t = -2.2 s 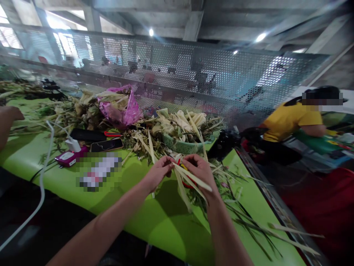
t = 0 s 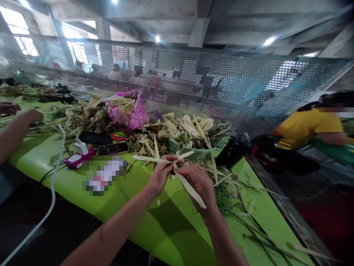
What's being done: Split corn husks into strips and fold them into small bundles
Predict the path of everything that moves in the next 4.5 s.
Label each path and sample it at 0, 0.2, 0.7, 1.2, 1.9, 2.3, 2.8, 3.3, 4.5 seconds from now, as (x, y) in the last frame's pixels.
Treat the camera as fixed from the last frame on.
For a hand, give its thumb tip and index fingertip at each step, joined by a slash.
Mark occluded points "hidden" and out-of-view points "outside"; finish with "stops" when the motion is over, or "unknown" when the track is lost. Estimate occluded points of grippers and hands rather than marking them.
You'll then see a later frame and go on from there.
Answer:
knotted bundle of pale corn husk strips: (175, 163) (174, 166) (181, 170) (180, 168) (174, 164) (169, 162) (173, 168) (174, 166) (176, 166)
left hand: (176, 164)/(177, 161) (176, 165)/(175, 162) (184, 172)/(179, 166) (181, 167)/(181, 174) (177, 163)/(178, 166) (173, 163)/(172, 165) (177, 169)/(177, 168) (179, 170)/(178, 161) (179, 167)/(175, 167)
right hand: (179, 175)/(177, 174) (175, 179)/(172, 180) (188, 166)/(187, 165) (189, 167)/(186, 165) unknown

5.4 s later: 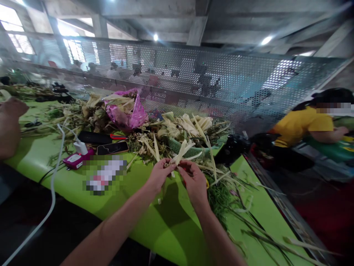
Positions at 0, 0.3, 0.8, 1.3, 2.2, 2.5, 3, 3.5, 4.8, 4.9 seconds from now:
knotted bundle of pale corn husk strips: (176, 162) (177, 163) (178, 165) (181, 167) (175, 171) (174, 170) (176, 170) (176, 172) (162, 160) (163, 161)
left hand: (179, 165)/(175, 164) (179, 165)/(176, 164) (177, 169)/(175, 166) (183, 173)/(184, 171) (178, 175)/(178, 170) (175, 176)/(173, 171) (175, 178)/(174, 175) (175, 181)/(175, 178) (169, 157)/(164, 157) (169, 158)/(165, 158)
right hand: (180, 167)/(181, 165) (184, 165)/(185, 163) (177, 171)/(175, 169) (183, 167)/(181, 163) (189, 165)/(186, 160) (179, 172)/(177, 172) (178, 173)/(178, 175) (177, 175)/(172, 174) (169, 176)/(168, 174) (165, 178)/(166, 176)

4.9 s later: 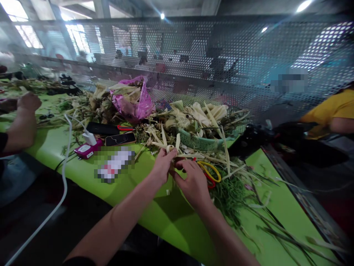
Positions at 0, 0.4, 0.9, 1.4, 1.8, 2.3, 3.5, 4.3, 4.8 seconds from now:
knotted bundle of pale corn husk strips: (171, 152) (172, 153) (168, 152) (183, 159) (185, 158) (191, 162) (195, 171) (184, 155) (184, 157)
left hand: (178, 150)/(174, 150) (178, 151)/(174, 151) (174, 146)/(170, 149) (181, 149)/(183, 156) (184, 151)/(182, 159) (193, 161)/(194, 165) (203, 179)/(201, 183) (184, 152)/(188, 153) (184, 152)/(184, 156)
right hand: (174, 170)/(175, 168) (175, 173)/(175, 175) (174, 186)/(174, 188) (191, 158)/(188, 162) (197, 156)/(196, 164) (194, 159)/(193, 161) (194, 161)/(195, 164) (190, 162)/(190, 162) (195, 160)/(194, 162)

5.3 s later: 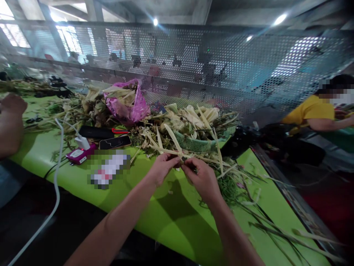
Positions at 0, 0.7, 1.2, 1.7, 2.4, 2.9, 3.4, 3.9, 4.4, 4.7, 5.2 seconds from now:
knotted bundle of pale corn husk strips: (181, 157) (179, 158) (179, 158) (184, 162) (188, 165) (187, 166) (188, 171) (187, 166) (185, 157) (185, 157) (190, 156)
left hand: (183, 159)/(184, 156) (179, 155)/(177, 155) (178, 154)/(177, 154) (188, 161)/(186, 161) (190, 169)/(191, 169) (189, 173)/(191, 175) (193, 179)/(194, 179) (195, 170)/(194, 171) (184, 157)/(187, 155) (184, 158)/(188, 153) (170, 148)/(169, 144)
right hand: (183, 165)/(184, 167) (181, 171)/(184, 176) (183, 168)/(185, 170) (189, 162)/(188, 163) (189, 162)/(188, 163) (188, 161)/(192, 163) (185, 166)/(186, 167) (190, 161)/(189, 157) (194, 159)/(196, 156) (187, 160)/(184, 162) (192, 161)/(191, 162)

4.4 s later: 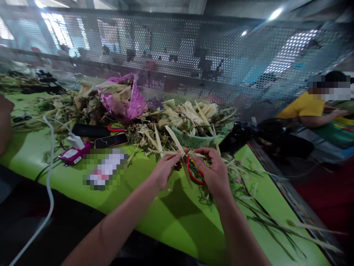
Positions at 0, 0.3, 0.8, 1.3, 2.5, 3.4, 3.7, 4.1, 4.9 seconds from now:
left hand: (183, 155)/(187, 152) (184, 155)/(187, 150) (169, 146)/(168, 141) (180, 158)/(184, 159) (188, 158)/(185, 156) (188, 162)/(187, 160) (184, 158)/(184, 160) (184, 157)/(185, 157) (182, 163)/(190, 158)
right hand: (194, 156)/(196, 153) (187, 158)/(184, 160) (192, 158)/(191, 160) (186, 160)/(187, 162) (190, 158)/(191, 156) (187, 159)/(188, 158) (186, 159)/(188, 159) (185, 160)/(187, 156) (188, 159)/(191, 160)

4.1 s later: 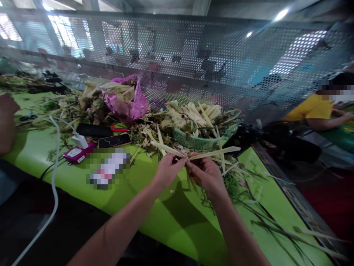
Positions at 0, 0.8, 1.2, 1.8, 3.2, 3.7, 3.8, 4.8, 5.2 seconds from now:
left hand: (187, 158)/(188, 158) (185, 165)/(193, 160) (189, 161)/(193, 159) (187, 159)/(186, 159) (193, 159)/(196, 160) (190, 162)/(192, 164) (190, 162)/(191, 165) (189, 156)/(189, 158) (186, 155)/(188, 157)
right hand: (188, 162)/(189, 158) (191, 160)/(194, 162) (192, 159)/(193, 158) (188, 162)/(190, 162) (196, 157)/(194, 152) (192, 158)/(194, 159) (192, 158)/(194, 159) (188, 164)/(182, 162) (176, 171)/(171, 171)

